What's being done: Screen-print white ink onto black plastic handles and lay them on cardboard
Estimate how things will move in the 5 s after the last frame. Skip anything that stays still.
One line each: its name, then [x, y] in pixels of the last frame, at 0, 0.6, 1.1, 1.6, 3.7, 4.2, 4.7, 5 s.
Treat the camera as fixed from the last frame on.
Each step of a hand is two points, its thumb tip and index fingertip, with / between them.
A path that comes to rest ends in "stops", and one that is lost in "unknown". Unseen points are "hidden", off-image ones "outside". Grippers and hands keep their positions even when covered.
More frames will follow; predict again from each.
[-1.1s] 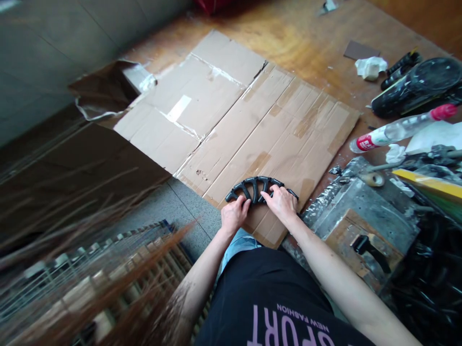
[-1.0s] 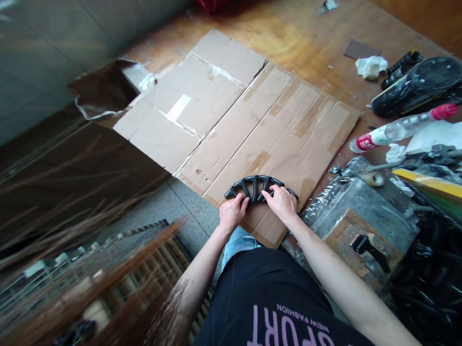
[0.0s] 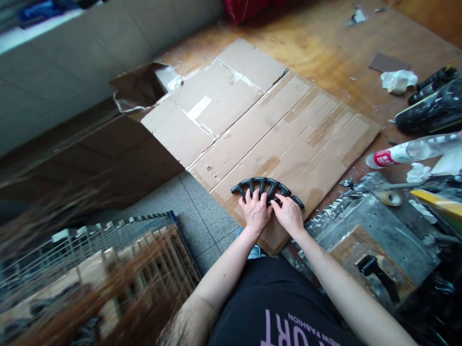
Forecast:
bunch of black plastic handles: [260, 187] [270, 141] [305, 93] stops
white tissue: hidden hidden hidden hidden hidden hidden outside [455, 315]
left hand: [271, 205]/[266, 195] [276, 158]/[272, 148] [311, 106]/[308, 98] [302, 118]/[300, 103] unknown
right hand: [274, 201]/[276, 195] [269, 198]/[266, 195] [264, 192]/[264, 182] [263, 188]/[265, 180] outside unknown

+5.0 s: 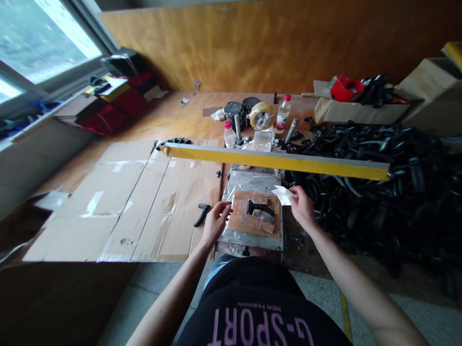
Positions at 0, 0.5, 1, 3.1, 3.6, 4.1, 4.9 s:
white tissue: [283, 195] [242, 216] [243, 206] hidden hidden hidden hidden
left hand: [230, 205]/[232, 203] [234, 218]/[236, 218] [232, 217]/[235, 217] [238, 214]/[239, 214] unknown
right hand: [290, 195]/[286, 190] [249, 219]/[239, 215] [249, 215]/[241, 210] [299, 164]/[293, 164] unknown

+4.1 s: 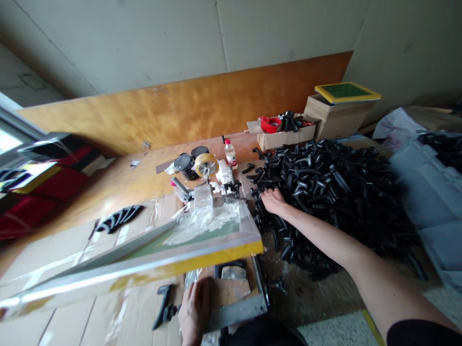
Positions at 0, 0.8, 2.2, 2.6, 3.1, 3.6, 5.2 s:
black plastic handle: hidden hidden [273, 253] [214, 279] hidden hidden [138, 317]
screen-printing frame with yellow edge: [180, 242] [180, 242] [180, 242] [190, 223] [221, 268] [225, 262] [236, 187]
ink-covered squeegee: [203, 200] [203, 200] [203, 200] [203, 200] [203, 200] [216, 285] hidden
left hand: [205, 286]/[208, 283] [204, 291]/[206, 286] [173, 293]/[177, 285] [102, 255]/[120, 259] [178, 302]/[180, 282] [182, 297]/[185, 282] [149, 321]/[156, 316]

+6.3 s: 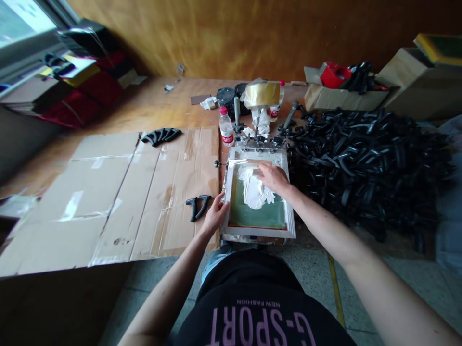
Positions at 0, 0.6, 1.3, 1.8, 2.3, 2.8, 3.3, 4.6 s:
black plastic handle: hidden hidden [260, 192] [228, 200] [186, 211] stops
black plastic handle: hidden hidden hidden [295, 177] [267, 192] hidden hidden [259, 190]
screen-printing frame with yellow edge: [258, 192] [257, 193] [288, 127] [284, 131] [284, 131] [263, 189] [258, 190] [283, 132]
ink-covered squeegee: [258, 173] [262, 204] hidden hidden hidden [263, 151] [260, 191] hidden
left hand: [229, 202]/[226, 193] [229, 202]/[226, 195] [206, 145]/[220, 144] unknown
right hand: [260, 177]/[258, 172] [263, 201]/[258, 202] [270, 190]/[274, 191] [289, 186]/[292, 183] [274, 193]/[269, 187] [264, 183]/[261, 165] [265, 192]/[261, 193] [263, 194]/[266, 194]

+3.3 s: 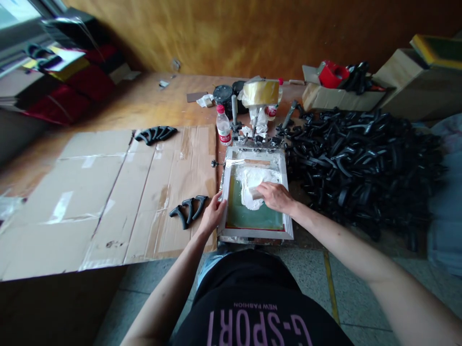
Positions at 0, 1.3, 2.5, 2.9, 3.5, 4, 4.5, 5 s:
black plastic handle: hidden [255, 191] hidden [172, 218] stops
black plastic handle: hidden hidden [257, 196] hidden hidden hidden [259, 195] [201, 212]
screen-printing frame with yellow edge: [256, 192] [282, 133] [282, 132] [260, 193] [254, 192] [257, 193] [285, 130] [286, 131]
ink-covered squeegee: [258, 192] hidden hidden [261, 157] [259, 203] [260, 178] hidden hidden
left hand: [225, 201]/[222, 193] [239, 185]/[246, 188] [198, 139]/[218, 145] [218, 194]/[222, 188] [225, 202]/[223, 194] [225, 200]/[222, 192] [199, 138]/[217, 135] [203, 210]/[211, 214]
right hand: [263, 193]/[259, 194] [261, 195]/[264, 195] [265, 195]/[257, 192] [291, 179]/[288, 177] [266, 200]/[260, 203] [257, 185]/[253, 177] [274, 184]/[277, 184] [274, 202]/[273, 205]

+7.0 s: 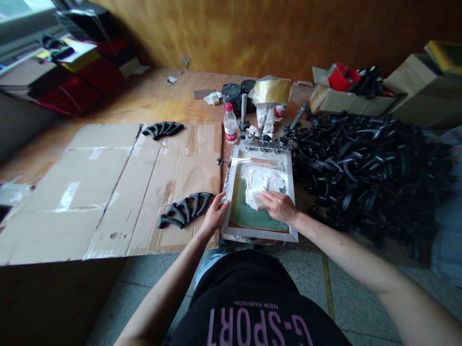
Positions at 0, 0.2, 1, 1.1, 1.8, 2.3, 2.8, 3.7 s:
black plastic handle: [196, 204] [196, 204] [196, 204] [196, 204] [189, 197] [187, 195] [186, 194] [171, 142]
black plastic handle: [187, 209] [187, 209] [187, 209] [187, 209] [181, 206] [179, 197] [179, 196] [164, 142]
black plastic handle: [178, 213] [178, 213] [178, 213] [178, 213] [178, 213] [178, 213] [174, 197] [155, 140]
black plastic handle: [169, 221] [169, 221] [169, 221] [169, 221] [162, 216] [153, 199] [156, 197] [145, 140]
black plastic handle: hidden hidden [260, 190] [248, 190] [156, 227] [148, 206] [152, 208] [138, 145]
screen-printing frame with yellow edge: [260, 192] [260, 192] [295, 140] stops
ink-covered squeegee: [262, 201] [267, 190] hidden hidden hidden hidden hidden [287, 137]
left hand: [230, 201]/[227, 193] [229, 200]/[226, 192] [238, 179]/[247, 182] [242, 198]/[250, 202] [164, 223]/[175, 232] [158, 208]/[158, 210] [183, 210]/[178, 201] [167, 152]/[159, 145]
right hand: [268, 202]/[260, 200] [262, 194]/[258, 189] [266, 193]/[269, 194] [255, 195]/[257, 196] [186, 212]/[191, 207] [184, 209]/[187, 202] [184, 207]/[185, 201] [189, 216]/[179, 207]

